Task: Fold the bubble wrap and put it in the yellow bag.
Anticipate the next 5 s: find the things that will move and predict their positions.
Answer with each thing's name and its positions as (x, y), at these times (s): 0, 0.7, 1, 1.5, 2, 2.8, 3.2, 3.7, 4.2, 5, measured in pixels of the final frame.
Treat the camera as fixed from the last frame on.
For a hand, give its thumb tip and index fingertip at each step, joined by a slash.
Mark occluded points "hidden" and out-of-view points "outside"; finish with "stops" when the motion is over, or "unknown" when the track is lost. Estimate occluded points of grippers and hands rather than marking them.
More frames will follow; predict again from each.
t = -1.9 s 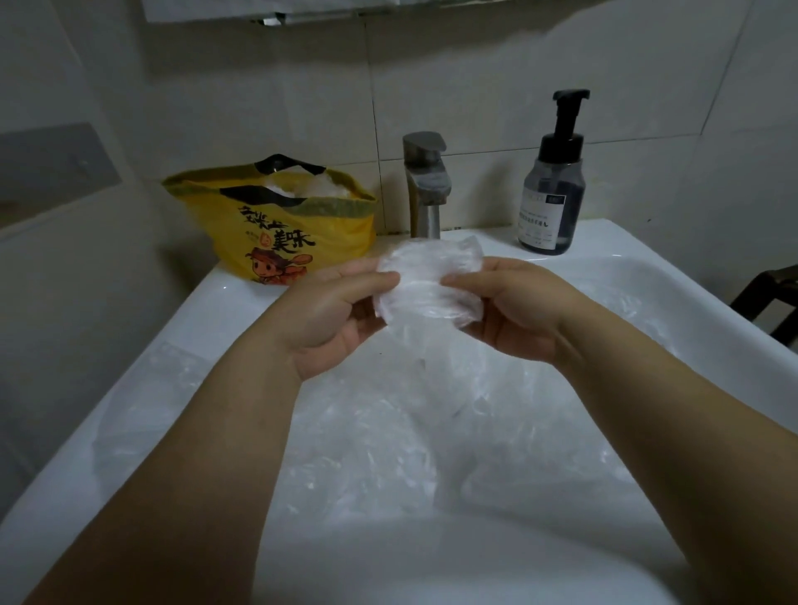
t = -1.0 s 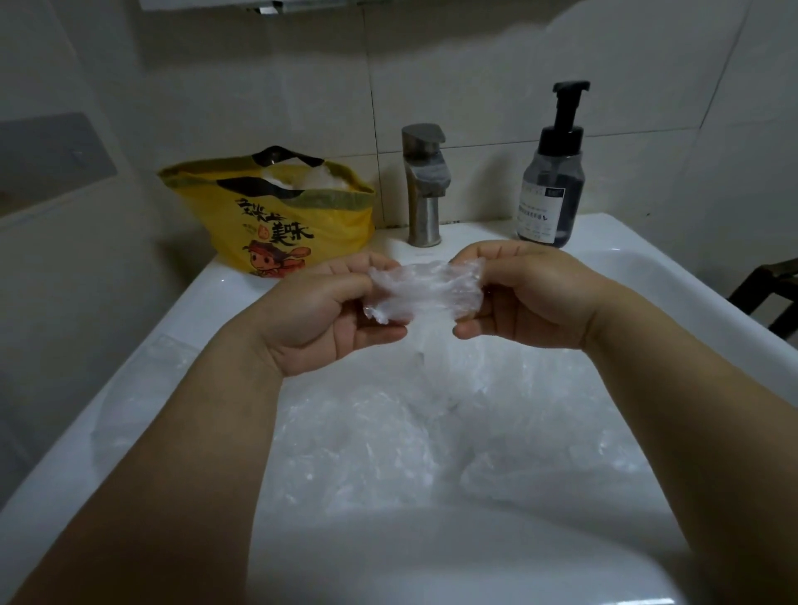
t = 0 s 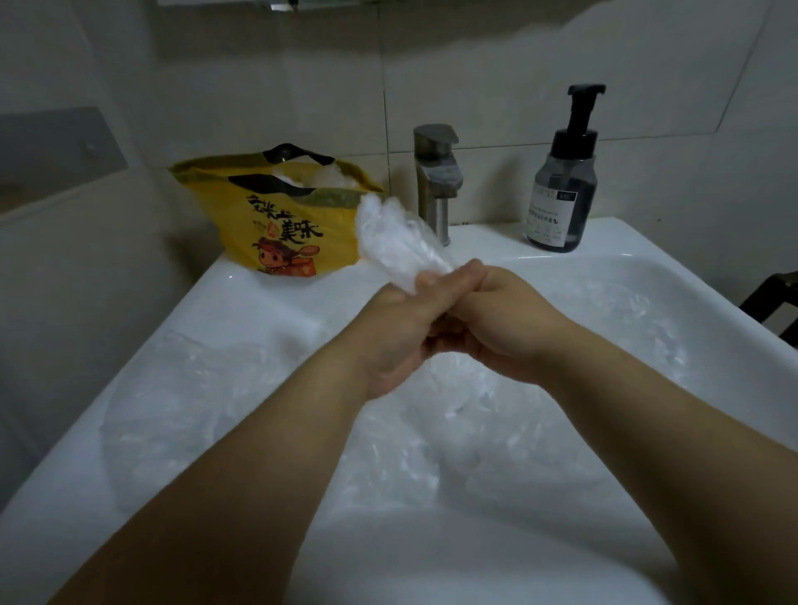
clear plastic wrap: (403, 243) (403, 264) (423, 255) (432, 264) (417, 272) (408, 261) (394, 242) (378, 279) (375, 280) (348, 249)
left hand: (482, 261)/(481, 287) (404, 233)/(416, 240) (395, 236)/(393, 223) (411, 256)/(426, 244) (413, 278)/(411, 236) (396, 246)/(397, 245) (467, 258)/(469, 276) (373, 218)/(372, 248) (344, 223)/(377, 253) (312, 218)/(311, 218)
right hand: (418, 290)/(404, 309) (421, 279)/(409, 286) (454, 255)/(460, 223) (451, 247)/(443, 255) (446, 276)/(443, 240) (436, 281)/(424, 271) (426, 270)/(415, 290) (398, 297)/(391, 306) (399, 299)/(394, 312) (384, 251)/(380, 263)

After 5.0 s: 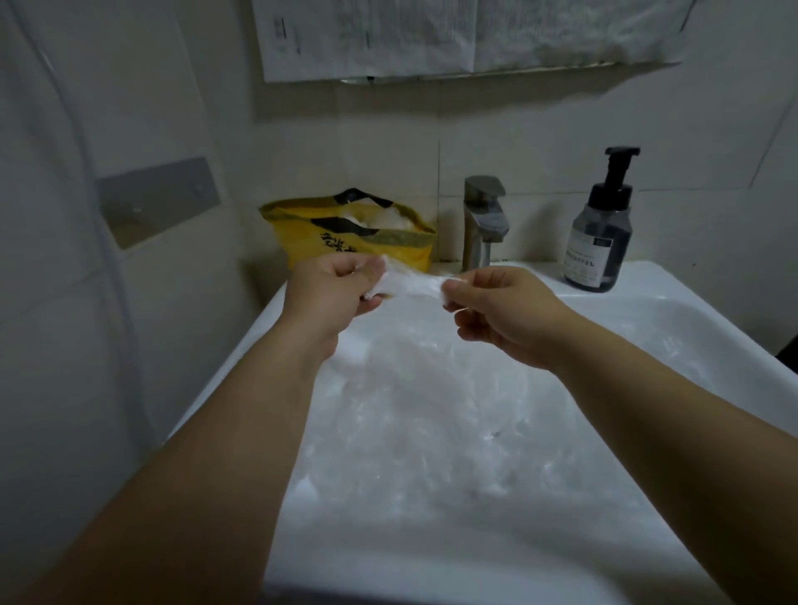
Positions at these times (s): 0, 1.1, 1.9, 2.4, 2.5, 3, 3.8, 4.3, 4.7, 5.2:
clear plastic wrap: hidden hidden hidden (453, 339) (461, 328) (462, 314) (459, 326) (448, 327) (452, 311) (453, 308)
left hand: (381, 255)/(381, 255) (322, 200)/(324, 195) (425, 292)/(431, 284) (432, 328)/(424, 289) (448, 323)/(415, 286) (423, 305)/(429, 298) (419, 300)/(429, 298) (423, 294)/(421, 290) (409, 273)/(425, 285) (475, 305)/(444, 256)
right hand: (441, 285)/(437, 295) (355, 215)/(365, 225) (453, 345)/(459, 324) (463, 325)/(453, 329) (480, 309)/(464, 310) (504, 261)/(478, 288) (490, 289)/(480, 280) (510, 255)/(489, 279) (485, 292)/(478, 289) (448, 335)/(456, 278)

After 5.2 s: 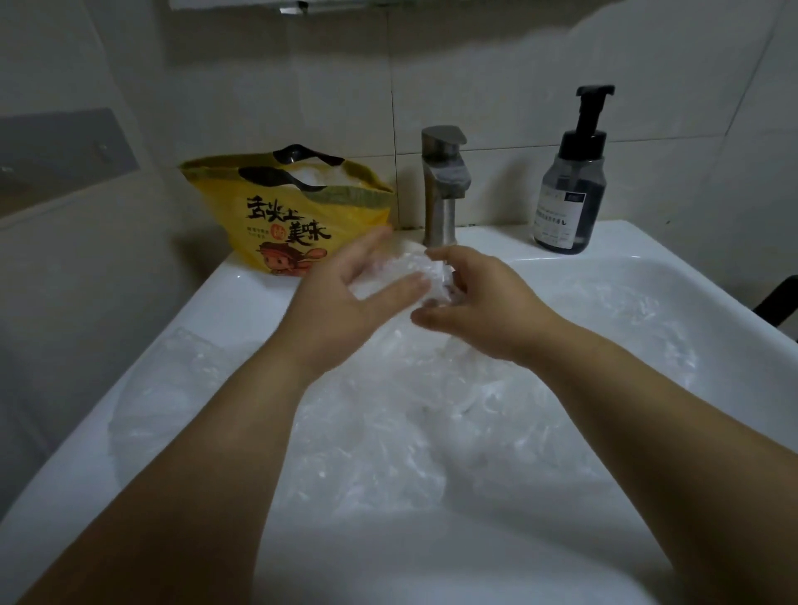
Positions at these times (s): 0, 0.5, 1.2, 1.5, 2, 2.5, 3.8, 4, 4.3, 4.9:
clear plastic wrap: (409, 277) (394, 285) (458, 319) (447, 334) (431, 323) (403, 285) (412, 275) (412, 263) (412, 256) (396, 207)
left hand: (430, 270)/(397, 216) (366, 226)/(375, 223) (366, 248)/(362, 219) (435, 294)/(434, 303) (397, 256)/(414, 272) (317, 207)/(336, 218) (337, 252)/(346, 258) (331, 215)/(379, 243) (358, 265)/(360, 261) (351, 214)/(400, 250)
right hand: (405, 308)/(413, 242) (444, 267)/(447, 244) (474, 251)/(493, 253) (446, 242)/(429, 254) (455, 222)/(406, 263) (454, 248)/(457, 214) (479, 238)/(473, 246) (484, 234)/(476, 239) (482, 239)/(480, 248) (423, 286)/(422, 292)

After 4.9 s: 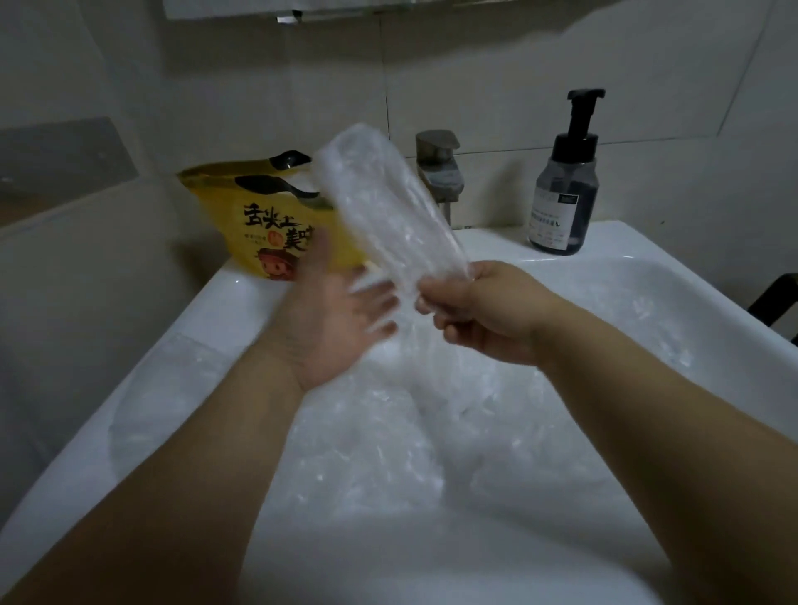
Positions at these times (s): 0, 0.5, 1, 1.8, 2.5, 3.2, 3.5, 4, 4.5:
clear plastic wrap: (389, 212) (349, 268) (361, 266) (407, 301) (395, 298) (424, 294) (418, 299) (413, 290) (405, 290)
left hand: (343, 220)/(395, 254) (323, 221)/(339, 225) (323, 255)/(325, 254) (389, 304)/(418, 297) (385, 268)/(405, 273) (376, 299)/(402, 279) (378, 296)/(394, 288) (396, 314)/(395, 286) (386, 296)/(389, 263)
right hand: (417, 289)/(416, 295) (394, 329)/(397, 338) (427, 239)/(382, 258) (390, 297)/(419, 279) (384, 299)/(404, 287) (457, 292)/(461, 278) (457, 244)/(435, 284) (428, 311)/(420, 269) (432, 288)/(421, 257)

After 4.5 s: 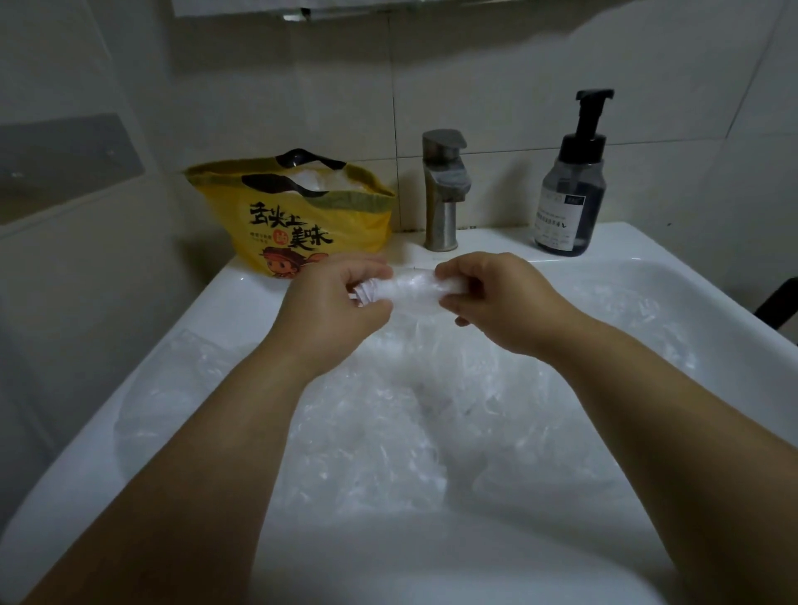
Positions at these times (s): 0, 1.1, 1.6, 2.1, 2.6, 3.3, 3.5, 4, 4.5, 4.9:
clear plastic wrap: (410, 289) (412, 280) (416, 282) (407, 291) (414, 293) (399, 263) (368, 254) (373, 286) (335, 260) (331, 128)
left hand: (391, 295)/(395, 262) (398, 274)/(407, 264) (395, 281)/(412, 261) (396, 291)/(403, 264) (390, 295)/(403, 274) (382, 258)/(372, 230) (447, 257)/(452, 285) (367, 234)/(386, 252) (294, 209)/(313, 219) (253, 171)/(263, 136)
right hand: (437, 287)/(427, 257) (427, 286)/(412, 249) (441, 275)/(428, 268) (434, 292)/(422, 281) (446, 288)/(432, 281) (425, 281)/(423, 300) (408, 288)/(399, 306) (389, 310)/(386, 332) (368, 271)/(355, 297) (369, 123)/(359, 116)

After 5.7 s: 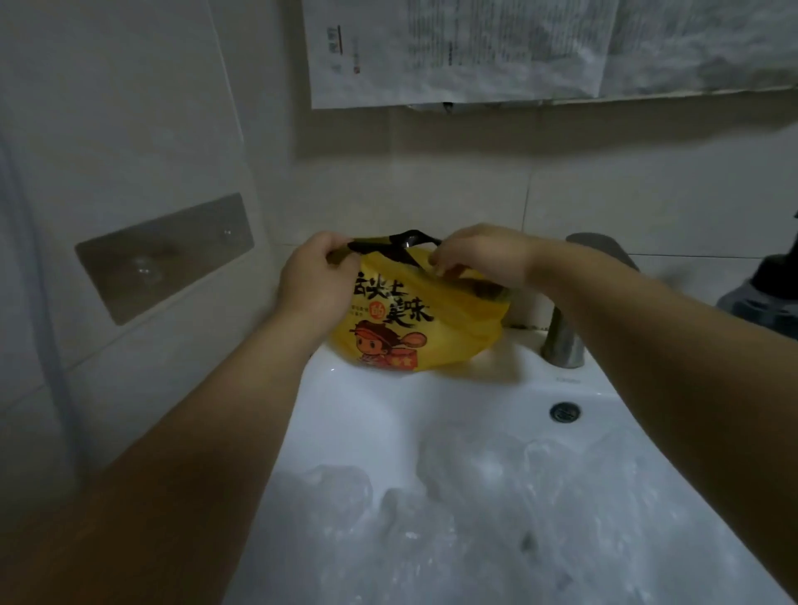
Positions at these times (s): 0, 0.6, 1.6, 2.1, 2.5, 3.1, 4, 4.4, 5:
clear plastic wrap: hidden hidden hidden (503, 594) (654, 540) (620, 409) (612, 461) (586, 440) (640, 473)
yellow printed bag: (411, 306) (414, 299) (421, 330) stops
left hand: (353, 248)/(360, 243) (449, 319)/(425, 257) (530, 466)/(496, 403) (477, 467)/(485, 471) (676, 521)/(613, 406) (617, 462)/(573, 414) (577, 451)/(597, 454) (487, 392)/(513, 397) (676, 466)/(625, 427)
right hand: (431, 266)/(431, 276) (442, 251)/(461, 257) (546, 484)/(547, 458) (549, 508)/(537, 521) (720, 423)/(696, 415) (696, 392)/(597, 393) (655, 403)/(625, 409) (696, 400)/(689, 410) (635, 416)/(609, 416)

